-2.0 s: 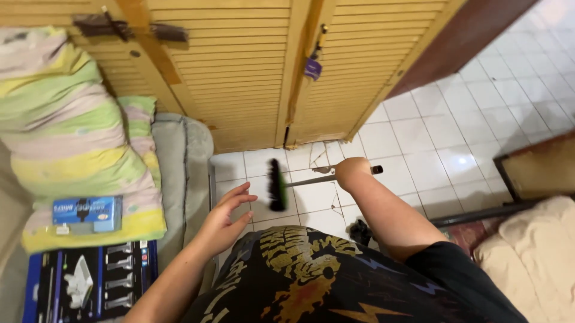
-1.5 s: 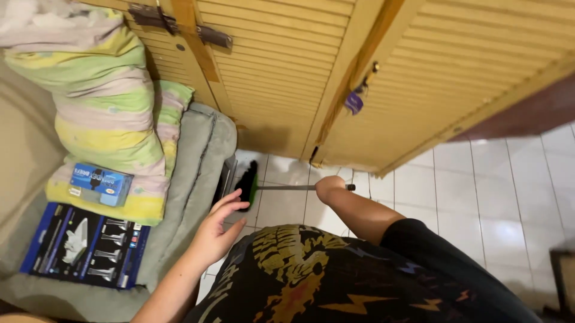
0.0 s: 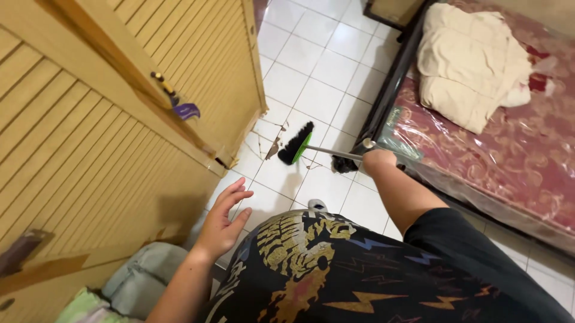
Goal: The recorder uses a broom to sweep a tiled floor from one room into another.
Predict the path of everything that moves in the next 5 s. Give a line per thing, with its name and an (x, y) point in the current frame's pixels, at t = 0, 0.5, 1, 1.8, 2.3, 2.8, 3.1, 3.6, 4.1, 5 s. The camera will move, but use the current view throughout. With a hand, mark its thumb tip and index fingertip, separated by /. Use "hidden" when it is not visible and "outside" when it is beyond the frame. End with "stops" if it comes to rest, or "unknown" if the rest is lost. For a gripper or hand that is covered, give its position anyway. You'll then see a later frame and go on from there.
green and black broom with gray handle: (329, 152) (331, 169) (375, 174) (363, 126) (338, 101) (301, 133) (307, 129) (341, 66) (353, 27) (327, 38)
left hand: (249, 212)/(252, 195) (296, 200)/(297, 183) (378, 177)/(376, 163) (382, 166)/(378, 151) (322, 142)/(322, 127) (270, 111)/(274, 99) (268, 102)/(271, 90) (317, 52)/(317, 41) (335, 31)/(336, 20) (274, 6)/outside
right hand: (371, 166)/(371, 164) (376, 151)/(380, 150) (386, 163)/(385, 163) (389, 104)/(387, 105) (372, 83)/(372, 84) (347, 116)/(341, 118) (348, 107)/(348, 108) (378, 47)/(378, 48) (390, 20)/(387, 22) (365, 29)/(366, 30)

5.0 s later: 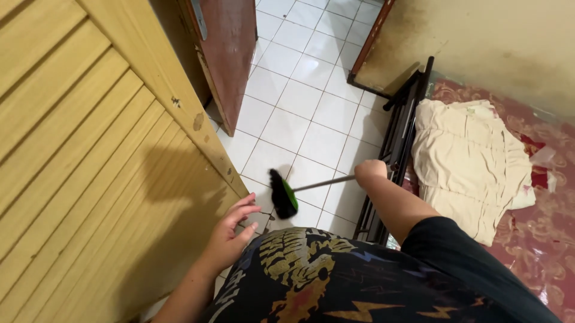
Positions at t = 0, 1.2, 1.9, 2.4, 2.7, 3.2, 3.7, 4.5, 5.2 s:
green and black broom with gray handle: (319, 184) (310, 139) (331, 97) (313, 111) (324, 102) (342, 53) (321, 77) (320, 77) (315, 35)
left hand: (254, 225)/(260, 209) (314, 138)/(312, 126) (293, 122)/(294, 109) (309, 97)/(310, 85) (336, 76)/(332, 63) (356, 62)/(351, 51) (341, 71)/(336, 60) (283, 77)/(282, 64) (313, 27)/(309, 16)
right hand: (363, 180)/(364, 178) (353, 127)/(341, 128) (365, 101)/(364, 102) (353, 96)/(345, 100) (364, 82)/(350, 87) (367, 44)/(364, 45) (354, 49)/(345, 57) (350, 62)/(349, 60) (343, 14)/(342, 16)

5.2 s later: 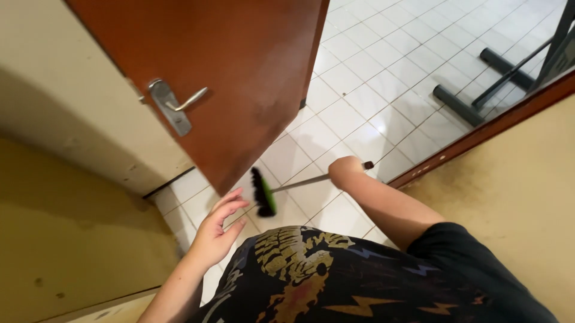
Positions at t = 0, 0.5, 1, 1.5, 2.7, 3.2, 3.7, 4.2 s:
green and black broom with gray handle: (298, 184) (320, 203) (361, 148) (330, 127) (395, 81) (378, 81) (366, 82) (411, 51)
left hand: (245, 222)/(248, 206) (313, 181)/(316, 166) (327, 156)/(332, 144) (288, 115)/(295, 106) (370, 71)/(373, 64) (376, 43)/(381, 38) (365, 6)/(373, 0) (399, 2)/outside
right hand: (342, 177)/(343, 177) (360, 191)/(358, 191) (395, 152)/(394, 153) (371, 126)/(370, 128) (421, 85)/(419, 87) (421, 82)/(419, 84) (408, 86)/(406, 88) (441, 59)/(440, 63)

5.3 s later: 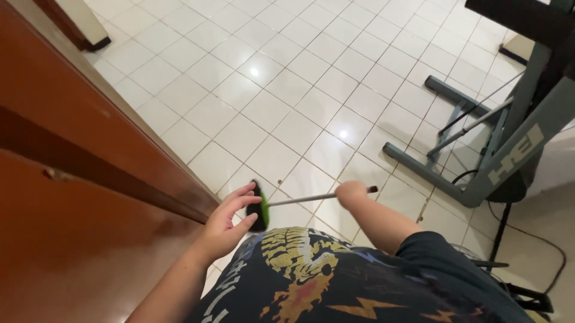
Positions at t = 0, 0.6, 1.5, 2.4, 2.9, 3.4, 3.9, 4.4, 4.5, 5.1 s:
green and black broom with gray handle: (298, 200) (323, 130) (274, 114) (281, 8) (242, 43) (251, 29) outside (231, 3) (235, 2) outside
left hand: (254, 219)/(261, 202) (253, 165)/(256, 152) (255, 92)/(252, 81) (257, 3)/outside outside outside outside outside outside outside
right hand: (346, 196)/(344, 198) (359, 136)/(359, 138) (307, 93)/(306, 93) outside (275, 18)/(265, 21) (278, 9)/(278, 12) outside outside outside outside

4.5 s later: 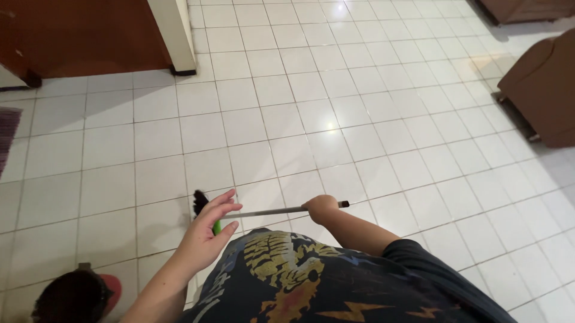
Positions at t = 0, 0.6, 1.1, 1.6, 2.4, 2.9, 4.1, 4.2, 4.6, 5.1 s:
green and black broom with gray handle: (261, 213) (338, 178) (309, 140) (262, 126) (362, 106) (361, 67) (319, 33) (333, 29) (356, 17) outside
left hand: (236, 223)/(241, 208) (286, 175)/(293, 162) (238, 114)/(249, 106) (227, 86)/(235, 79) (309, 44)/(314, 39) (295, 17)/(302, 14) outside outside outside outside
right hand: (317, 211)/(305, 207) (383, 193)/(382, 194) (341, 166)/(338, 167) (303, 145)/(296, 139) (397, 113)/(397, 116) (388, 81)/(386, 86) (349, 31)/(350, 35) (363, 25)/(363, 30) (381, 16)/(381, 19) outside

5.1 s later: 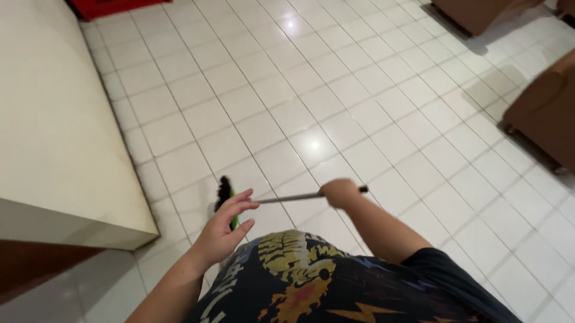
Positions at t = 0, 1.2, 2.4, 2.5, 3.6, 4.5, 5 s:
green and black broom with gray handle: (279, 199) (284, 121) (167, 106) (159, 105) (214, 45) (151, 55) (205, 21)
left hand: (252, 224)/(257, 209) (212, 93)/(214, 83) (109, 67)/(113, 59) (94, 64)/(98, 56) (152, 13)/(157, 5) outside outside
right hand: (331, 198)/(322, 197) (313, 102)/(315, 103) (206, 99)/(202, 99) (198, 95)/(198, 97) (247, 36)/(248, 38) (182, 45)/(187, 47) (228, 12)/(231, 14)

